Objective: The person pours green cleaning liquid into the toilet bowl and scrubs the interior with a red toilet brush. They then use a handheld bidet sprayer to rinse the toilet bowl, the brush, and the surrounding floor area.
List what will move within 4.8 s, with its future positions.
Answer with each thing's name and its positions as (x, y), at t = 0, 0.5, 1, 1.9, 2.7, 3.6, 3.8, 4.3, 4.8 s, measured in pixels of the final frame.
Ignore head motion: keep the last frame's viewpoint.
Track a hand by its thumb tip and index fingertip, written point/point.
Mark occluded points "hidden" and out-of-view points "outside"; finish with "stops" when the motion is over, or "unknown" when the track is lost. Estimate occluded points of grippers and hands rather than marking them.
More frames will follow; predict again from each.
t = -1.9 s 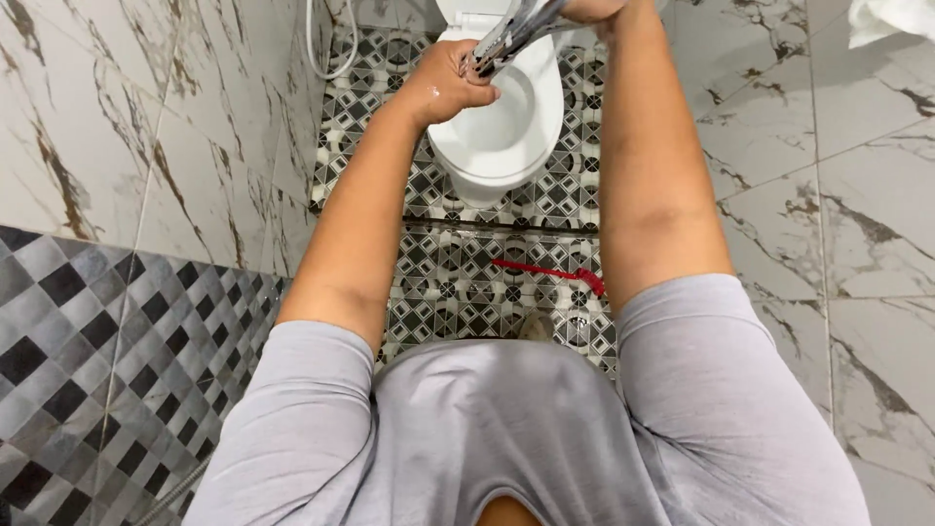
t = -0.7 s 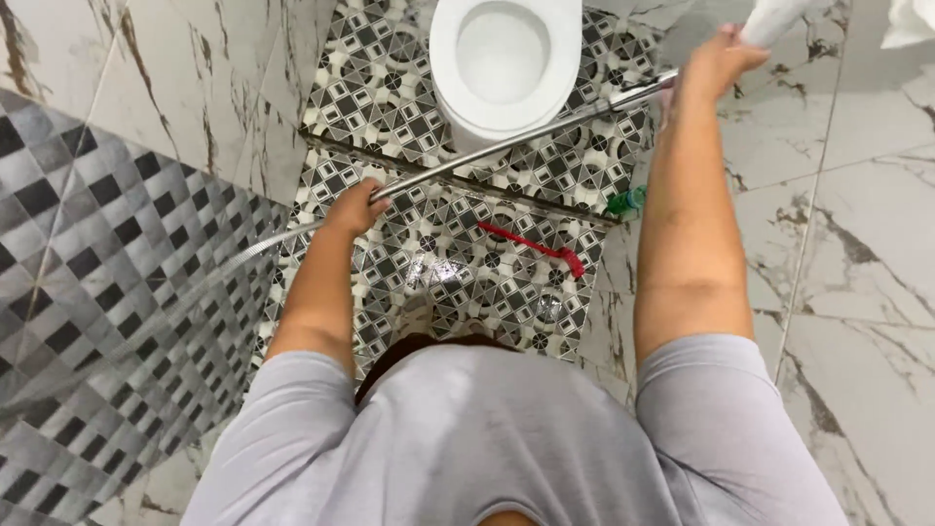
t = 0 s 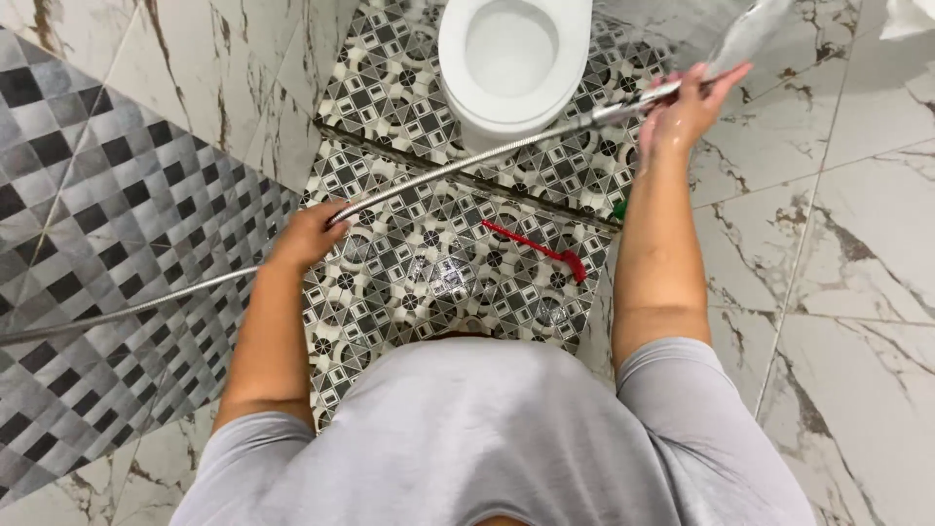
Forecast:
chrome handheld shower head: (723, 61) (662, 90) (655, 142) (656, 134) (648, 131) (627, 109) (670, 151) (693, 157) (687, 154)
flexible metal shower hose: (351, 210) (346, 186) (366, 186) (408, 198) (414, 201) (376, 198) (388, 199) (415, 195) (424, 204)
left hand: (348, 222)/(347, 202) (345, 194)/(345, 178) (368, 197)/(374, 171) (415, 211)/(425, 185) (417, 214)/(428, 188) (378, 207)/(385, 184) (398, 208)/(409, 178) (426, 207)/(423, 185) (424, 216)/(424, 197)
right hand: (695, 67)/(743, 63) (633, 92)/(704, 72) (631, 150)/(700, 128) (646, 143)/(709, 107) (663, 92)/(679, 93) (607, 129)/(655, 91) (645, 151)/(718, 134) (674, 154)/(715, 162) (669, 156)/(697, 164)

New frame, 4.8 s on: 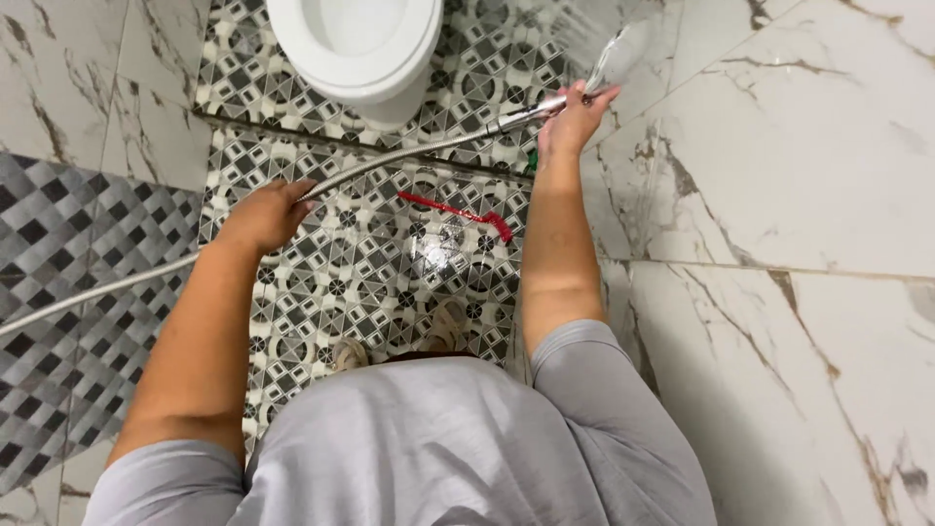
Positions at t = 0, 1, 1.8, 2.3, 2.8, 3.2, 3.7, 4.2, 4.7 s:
chrome handheld shower head: (599, 79) (456, 56) (310, 1) outside outside outside (420, 29) (453, 27) (384, 14)
flexible metal shower hose: (310, 193) (234, 234) (238, 248) (230, 211) (185, 157) (189, 141) (240, 187) (310, 147) (318, 150)
left hand: (310, 206)/(310, 184) (237, 245)/(239, 221) (246, 259)/(250, 237) (240, 215)/(238, 181) (199, 169)/(193, 130) (198, 156)/(198, 126) (240, 204)/(241, 187) (318, 165)/(319, 100) (370, 99)/(368, 81)
right hand: (578, 85)/(615, 88) (429, 75)/(459, 50) outside outside outside outside (398, 46)/(445, 13) (417, 31)/(480, 22) outside

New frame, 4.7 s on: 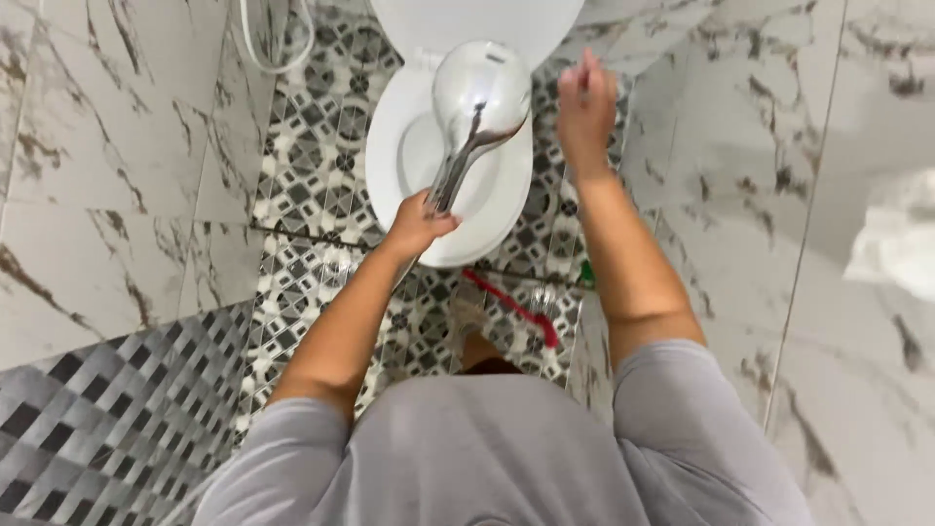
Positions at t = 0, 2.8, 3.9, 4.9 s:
chrome handheld shower head: (472, 129) (467, 69) (621, 45) outside
flexible metal shower hose: (402, 275) hidden (387, 171) (433, 118)
left hand: (457, 221)/(451, 195) (453, 171)/(444, 141) (392, 186)/(389, 176) (431, 134)/(437, 113)
right hand: (564, 76)/(582, 51) outside (636, 11)/(623, 21) outside

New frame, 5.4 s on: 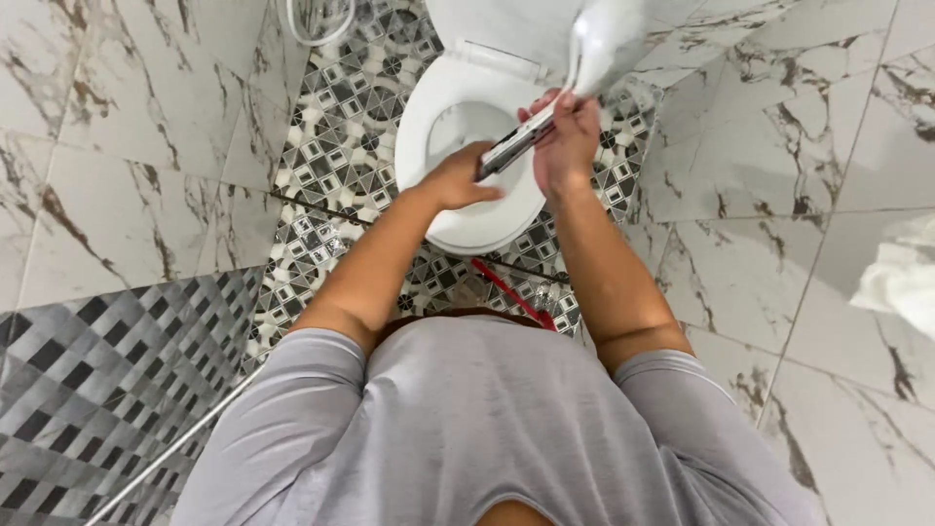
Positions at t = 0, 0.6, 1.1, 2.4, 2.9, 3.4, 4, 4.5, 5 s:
chrome handheld shower head: (577, 88) (550, 50) (488, 31) (561, 119) (591, 143) (624, 161) (724, 169) (771, 132) (822, 135)
flexible metal shower hose: (212, 413) (257, 281) (207, 351) (221, 388) (375, 255) (296, 279) (345, 260) (341, 257) (358, 251)
white toilet lid: (504, 22) outside (498, 54) (481, 126) stops
left hand: (492, 203)/(492, 157) (476, 143)/(472, 126) (447, 108)/(449, 117) (501, 199)/(494, 187) (385, 265)/(380, 263) (309, 284)/(308, 266) (357, 272)/(358, 247) (356, 269)/(354, 251) (366, 266)/(361, 249)
right hand: (567, 96)/(564, 91) (579, 9)/outside (514, 98)/(519, 73) (535, 175)/(536, 130) (611, 131)/(594, 136) (636, 162)/(627, 152) (728, 165)/(733, 170) (836, 122)/(857, 86) (825, 148)/(858, 117)

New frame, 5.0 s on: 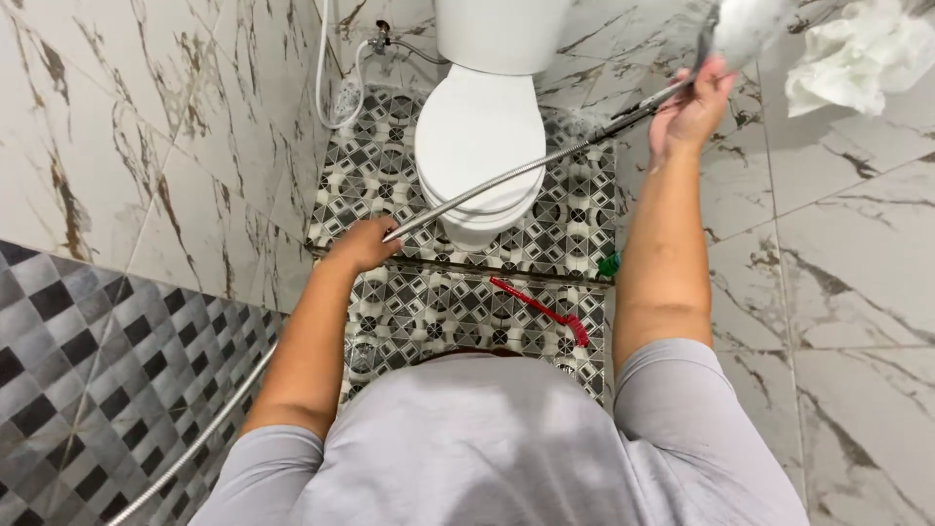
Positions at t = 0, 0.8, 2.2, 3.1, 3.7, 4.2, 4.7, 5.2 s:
chrome handheld shower head: (716, 58) (694, 83) (633, 26) (564, 52) (611, 48) (624, 117) (619, 130) (622, 128)
flexible metal shower hose: (392, 235) (468, 198) (434, 181) (361, 315) (368, 294) (326, 383) (314, 395) (331, 380)
left hand: (400, 245)/(394, 236) (476, 202)/(467, 199) (442, 183)/(437, 169) (465, 208)/(465, 196) (468, 208)/(468, 195) (535, 110)/(540, 114) (570, 88)/(568, 75) (560, 196)/(565, 171)
right hand: (720, 62)/(734, 44) (698, 87)/(689, 88) (647, 13)/(635, 2) (571, 10)/outside (624, 37)/(627, 10) (620, 134)/(617, 116) (614, 151)/(614, 133) (626, 147)/(618, 142)

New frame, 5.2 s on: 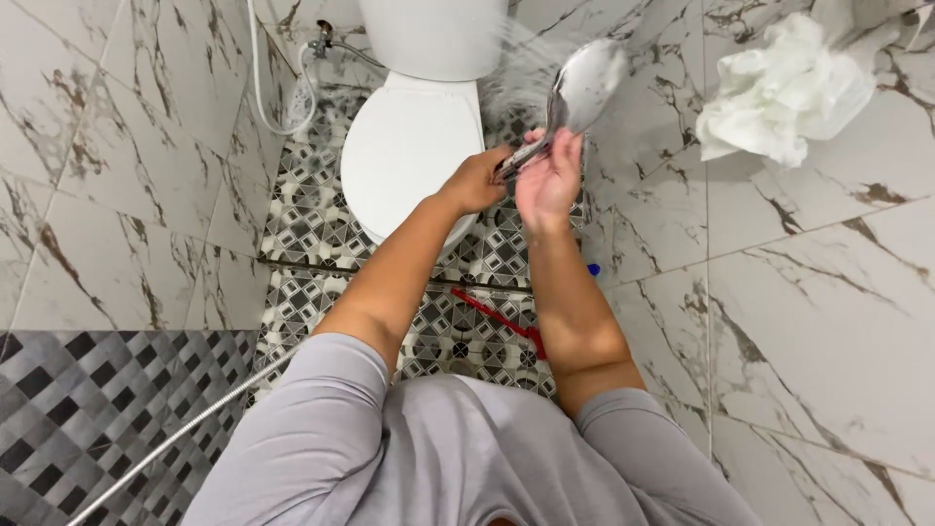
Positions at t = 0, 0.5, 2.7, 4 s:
chrome handheld shower head: (567, 114) (567, 157) (613, 83) (644, 200)
flexible metal shower hose: (263, 373) (301, 251) (318, 284) (362, 292)
left hand: (507, 183)/(512, 157) (473, 174)/(490, 176) (318, 285)/(315, 283) (370, 297)/(362, 289)
right hand: (568, 134)/(561, 128) (591, 95)/(581, 71) (630, 45)/(665, 25) (620, 218)/(682, 182)

